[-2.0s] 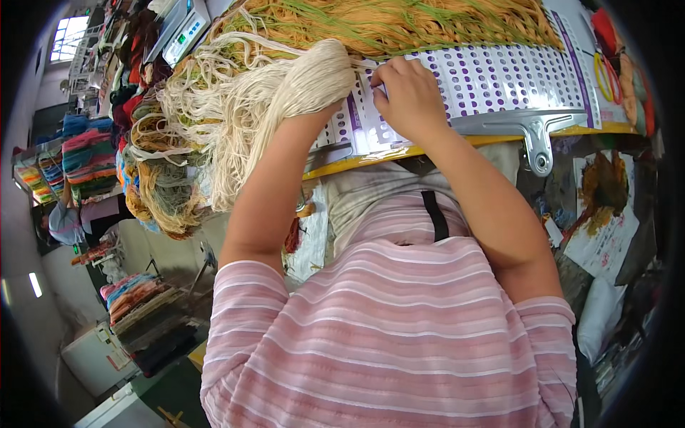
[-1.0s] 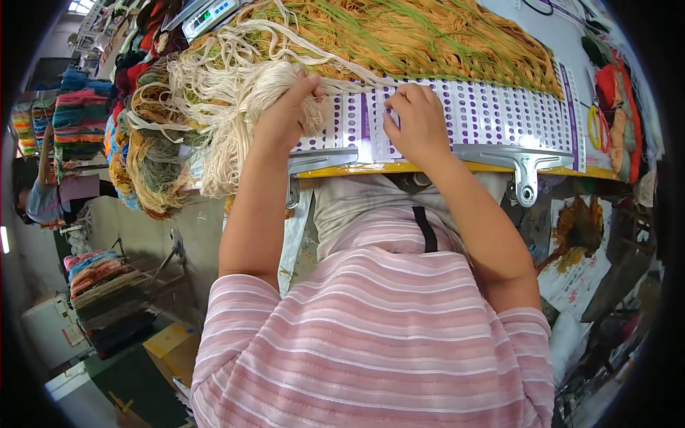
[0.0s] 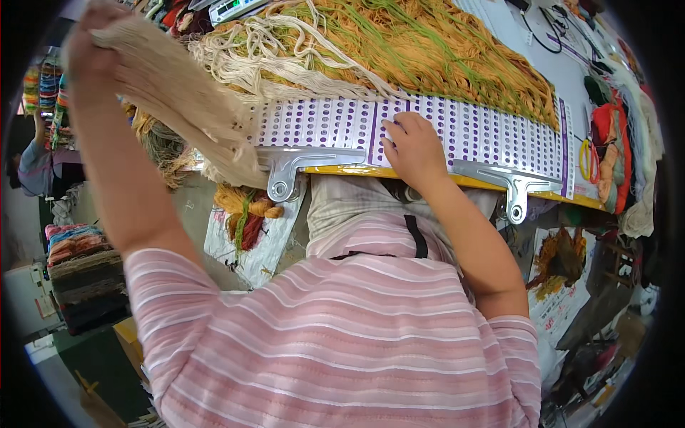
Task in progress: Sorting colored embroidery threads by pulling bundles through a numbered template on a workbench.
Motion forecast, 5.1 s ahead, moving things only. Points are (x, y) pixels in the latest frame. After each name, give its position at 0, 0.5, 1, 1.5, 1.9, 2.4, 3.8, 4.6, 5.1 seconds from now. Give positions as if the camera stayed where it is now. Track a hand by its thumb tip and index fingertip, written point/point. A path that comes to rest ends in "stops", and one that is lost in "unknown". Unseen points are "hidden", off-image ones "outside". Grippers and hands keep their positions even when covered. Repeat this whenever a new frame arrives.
cream embroidery thread skein: (177, 91) (227, 5) (275, 104) (302, 96) (317, 119) (317, 113) (321, 108) (333, 95) (212, 104)
left hand: (107, 18)/(112, 21) outside (196, 90)/(294, 35) (258, 76)/(347, 47) (304, 109)/(376, 82) (381, 128)/(366, 72) (377, 121)/(365, 70) (339, 115)/(381, 80) (117, 85)/(124, 64)
right hand: (388, 142)/(389, 126) (410, 131)/(411, 114) (433, 96)/(426, 82) (341, 154)/(350, 124) (375, 131)/(365, 128) (401, 143)/(386, 142) (411, 139)/(407, 138) (434, 111)/(430, 111) (626, 150)/(624, 144)

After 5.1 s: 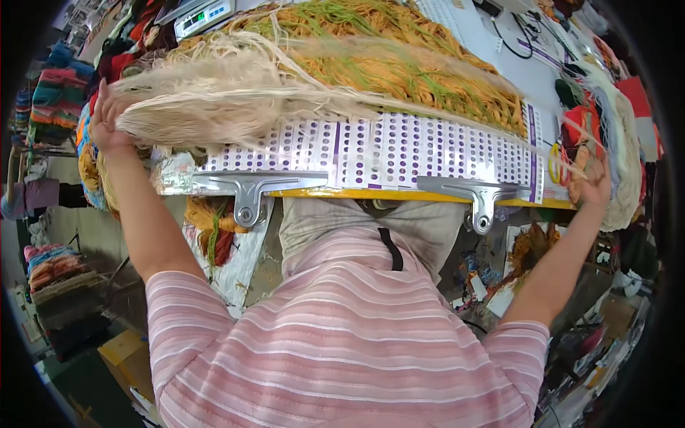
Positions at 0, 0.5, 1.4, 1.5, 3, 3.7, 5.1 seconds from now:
cream embroidery thread skein: (198, 112) (264, 86) (301, 101) (302, 99) (273, 61) (306, 106) (314, 102)
left hand: (110, 89)/(117, 68) (309, 66)/(314, 65) (399, 118)/(396, 129) (400, 118)/(396, 129) (309, 30)/(323, 28) (370, 130)/(378, 83) (370, 126)/(383, 79)
right hand: (616, 173)/(614, 167) (549, 117)/(540, 106) (408, 126)/(408, 123) (409, 126)/(408, 123) (404, 123)/(415, 107) (384, 146)/(366, 150) (391, 150)/(384, 143)

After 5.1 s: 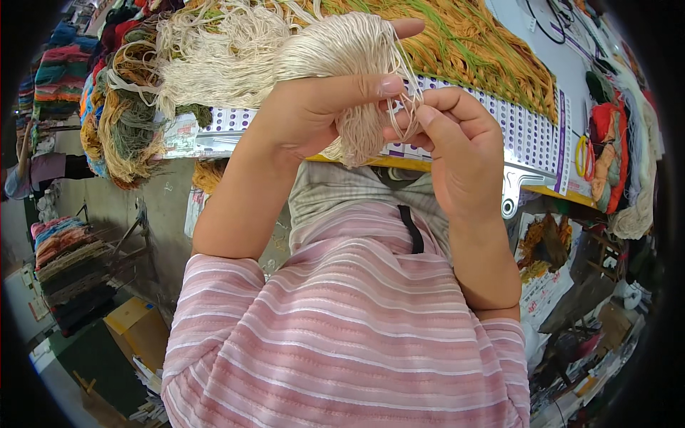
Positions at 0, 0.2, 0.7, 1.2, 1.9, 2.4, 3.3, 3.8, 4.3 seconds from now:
cream embroidery thread skein: (330, 51) (328, 50) (335, 53) (217, 78) (323, 56) (325, 57) (337, 51) (268, 29) (362, 52)
left hand: (401, 80)/(413, 30) (401, 81)/(410, 31) (400, 85)/(418, 46) (104, 70)/(107, 65) (419, 81)/(423, 85) (427, 84)/(423, 94) (392, 52)/(386, 51) outside (394, 29)/(430, 30)
right hand: (423, 112)/(414, 103) (425, 109)/(416, 103) (431, 103)/(415, 101) (634, 195)/(633, 185) (435, 88)/(436, 89) (440, 94)/(438, 87) (447, 95)/(446, 80) (452, 93)/(452, 80) (436, 83)/(419, 79)

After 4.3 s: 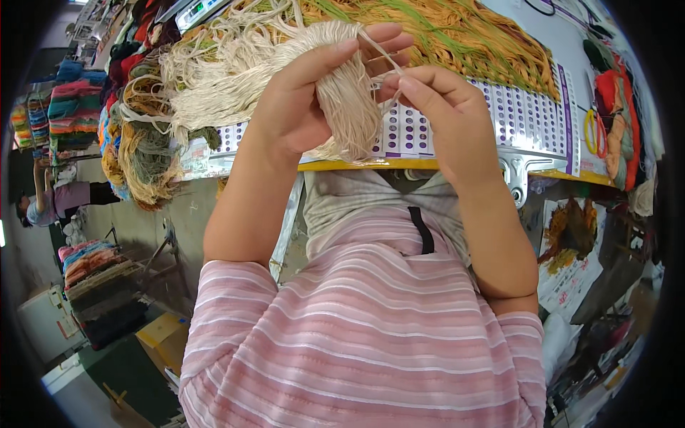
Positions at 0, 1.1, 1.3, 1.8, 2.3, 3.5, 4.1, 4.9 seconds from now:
cream embroidery thread skein: (326, 66) (321, 77) (314, 73) (311, 69) (308, 62) (226, 78) (326, 68) (324, 60)
left hand: (347, 39)/(391, 29) (347, 53)/(399, 40) (332, 47)/(388, 34) (334, 50)/(381, 34) (360, 76)/(388, 31) (127, 53)/(134, 44) (428, 85)/(429, 97) (374, 29)/(387, 34)
right hand: (404, 82)/(388, 80) (380, 107)/(377, 98) (378, 107)/(378, 107) (380, 105)/(379, 99) (401, 96)/(393, 96) unknown

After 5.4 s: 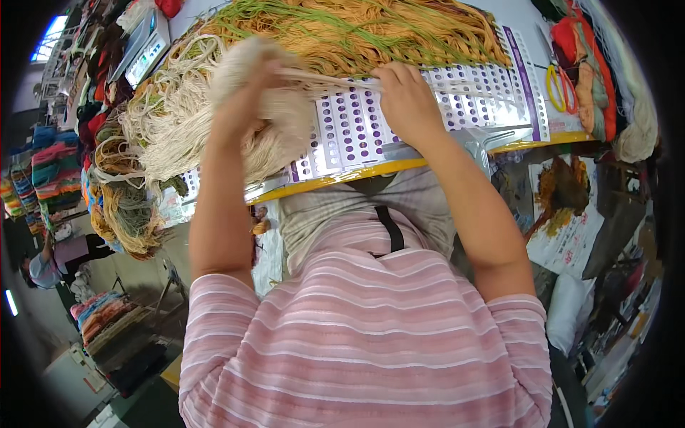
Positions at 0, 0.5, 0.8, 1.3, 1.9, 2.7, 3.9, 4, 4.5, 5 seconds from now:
cream embroidery thread skein: (248, 96) (218, 93) (254, 93) (237, 102) (228, 123) (234, 126) (214, 133) (214, 132) (228, 127) (217, 132)
left hand: (274, 59)/(280, 50) (203, 34)/(221, 25) (278, 67)/(327, 50) (261, 83)/(306, 50) (236, 96)/(285, 66) (236, 101)/(279, 64) (255, 130)/(271, 72) (255, 130)/(272, 72) (224, 104)/(284, 61) (213, 115)/(274, 63)
right hand: (388, 91)/(381, 73) (373, 85)/(379, 69) (322, 110)/(317, 96) (320, 109)/(303, 105) (314, 51)/(318, 54) (276, 118)/(274, 106) (301, 136)/(291, 144) (301, 137)/(290, 143) (285, 142)/(291, 131) (292, 133)/(290, 127)

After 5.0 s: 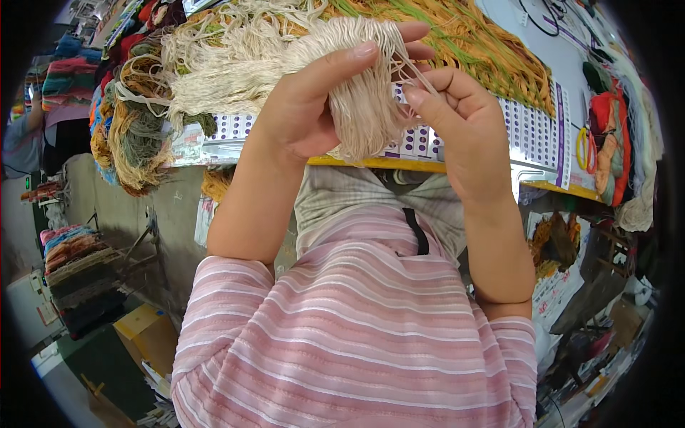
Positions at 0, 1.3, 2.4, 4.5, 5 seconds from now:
cream embroidery thread skein: (337, 60) (247, 69) (316, 56) (265, 54) (339, 55)
left hand: (364, 38)/(413, 29) (136, 65)/(142, 57) (374, 50)/(380, 24) (247, 59)/(264, 42) (422, 37)/(424, 57)
right hand: (414, 95)/(409, 89) (643, 189)/(643, 177) (552, 120)/(545, 108) (622, 160)/(613, 146) (552, 32)/(537, 52)

